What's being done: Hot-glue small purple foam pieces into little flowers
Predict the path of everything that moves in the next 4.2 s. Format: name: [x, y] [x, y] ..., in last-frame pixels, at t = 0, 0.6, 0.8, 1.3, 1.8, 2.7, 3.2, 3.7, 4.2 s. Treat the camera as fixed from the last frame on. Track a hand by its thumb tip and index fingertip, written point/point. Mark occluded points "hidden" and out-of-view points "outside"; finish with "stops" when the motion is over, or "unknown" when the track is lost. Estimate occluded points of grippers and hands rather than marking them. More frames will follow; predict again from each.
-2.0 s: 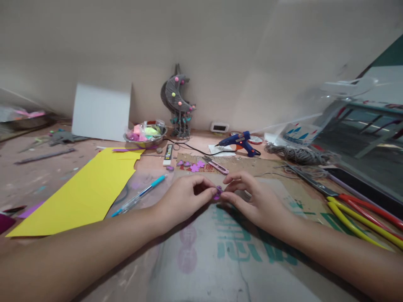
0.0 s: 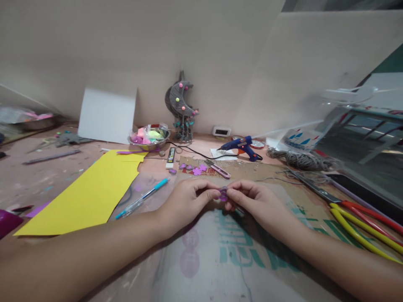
left hand: [219, 191]/[226, 196] [218, 192]/[220, 200] [218, 196]/[223, 199] [221, 193]/[221, 201] [220, 189]/[219, 203] [215, 183]/[217, 195] [218, 195]/[219, 202] [219, 189]/[220, 197] [219, 191]/[216, 199]

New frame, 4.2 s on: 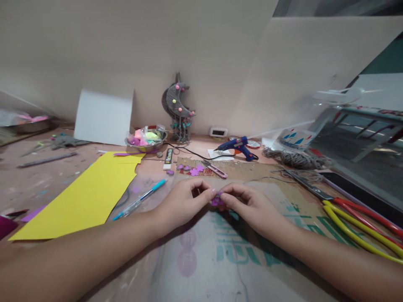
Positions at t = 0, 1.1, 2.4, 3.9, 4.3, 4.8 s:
left hand: [215, 191]/[213, 199] [220, 198]/[218, 203] [219, 196]/[219, 200] [222, 199]/[223, 204] [220, 200]/[220, 203] [216, 190]/[213, 201]

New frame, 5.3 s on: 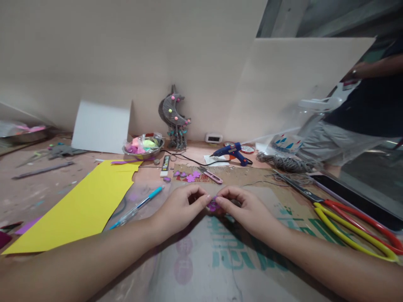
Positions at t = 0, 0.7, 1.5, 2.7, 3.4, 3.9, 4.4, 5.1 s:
purple foam flower on grey yarn: [212, 204] [211, 194] [213, 194] [211, 193] [213, 194] [212, 192] stops
blue hot glue gun: [231, 150] [231, 150] [231, 150] [231, 150] [231, 150] [231, 150] [230, 147] [258, 187]
left hand: [211, 196]/[209, 206] [209, 195]/[206, 201] [210, 195]/[208, 199] [208, 195]/[209, 200] [210, 195]/[209, 200] [208, 194]/[209, 197] [209, 194]/[209, 197] [207, 193]/[205, 198]
right hand: [215, 198]/[216, 206] [220, 195]/[222, 202] [231, 181]/[224, 176] [215, 210]/[216, 220] [221, 198]/[220, 199] [239, 159]/[239, 151] [227, 154]/[230, 156] [246, 195]/[246, 195]

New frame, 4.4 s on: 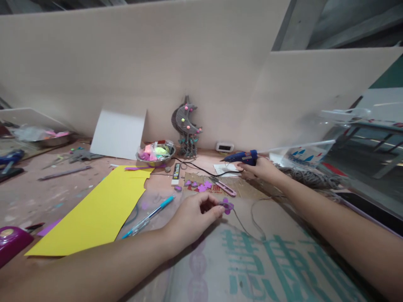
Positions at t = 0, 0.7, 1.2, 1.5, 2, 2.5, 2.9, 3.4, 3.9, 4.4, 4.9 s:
blue hot glue gun: [243, 158] [281, 207] [272, 217] [269, 217] [269, 215] stops
right hand: [239, 164]/[243, 166] [265, 213]/[263, 212] [258, 223]/[259, 222] [255, 224]/[260, 225] [254, 222]/[260, 226] [254, 222]/[261, 224] [255, 222]/[261, 225] [256, 219]/[260, 222] stops

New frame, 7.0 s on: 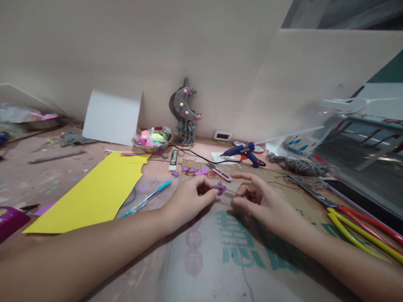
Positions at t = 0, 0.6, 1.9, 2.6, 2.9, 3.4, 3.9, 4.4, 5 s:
purple foam flower on grey yarn: [220, 189] [224, 192] [227, 201] [226, 200] [225, 199] [223, 196] stops
left hand: [218, 191]/[215, 196] [220, 195]/[219, 199] [225, 201]/[230, 203] [226, 204]/[229, 205] [223, 200]/[227, 205] [219, 194]/[224, 201] [219, 193]/[223, 200] [219, 194]/[222, 201] [221, 193]/[227, 199]
right hand: [234, 197]/[230, 179] [232, 182]/[228, 185] [228, 189]/[226, 192] [227, 192]/[223, 195] [227, 192]/[223, 194] [226, 192]/[224, 189] [225, 190]/[220, 189] [224, 188]/[220, 189] [225, 189]/[227, 195]

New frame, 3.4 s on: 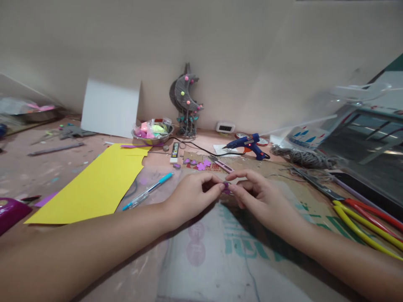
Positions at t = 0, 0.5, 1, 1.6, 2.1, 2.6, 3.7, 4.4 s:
purple foam flower on grey yarn: [227, 188] [226, 188] [227, 188] [227, 186] [227, 189] [227, 189] [226, 190] [237, 177]
left hand: [223, 187]/[228, 193] [222, 185]/[226, 192] [223, 186]/[226, 194] [225, 185]/[231, 191] [210, 163]/[206, 181] [217, 174]/[220, 172] [215, 169]/[211, 180] [218, 177]/[217, 177]
right hand: [230, 184]/[227, 181] [229, 182]/[223, 181] [228, 180]/[224, 181] [229, 181]/[231, 187] [230, 182]/[233, 189] [229, 183]/[233, 190] [228, 185]/[229, 194] [240, 172]/[238, 179]

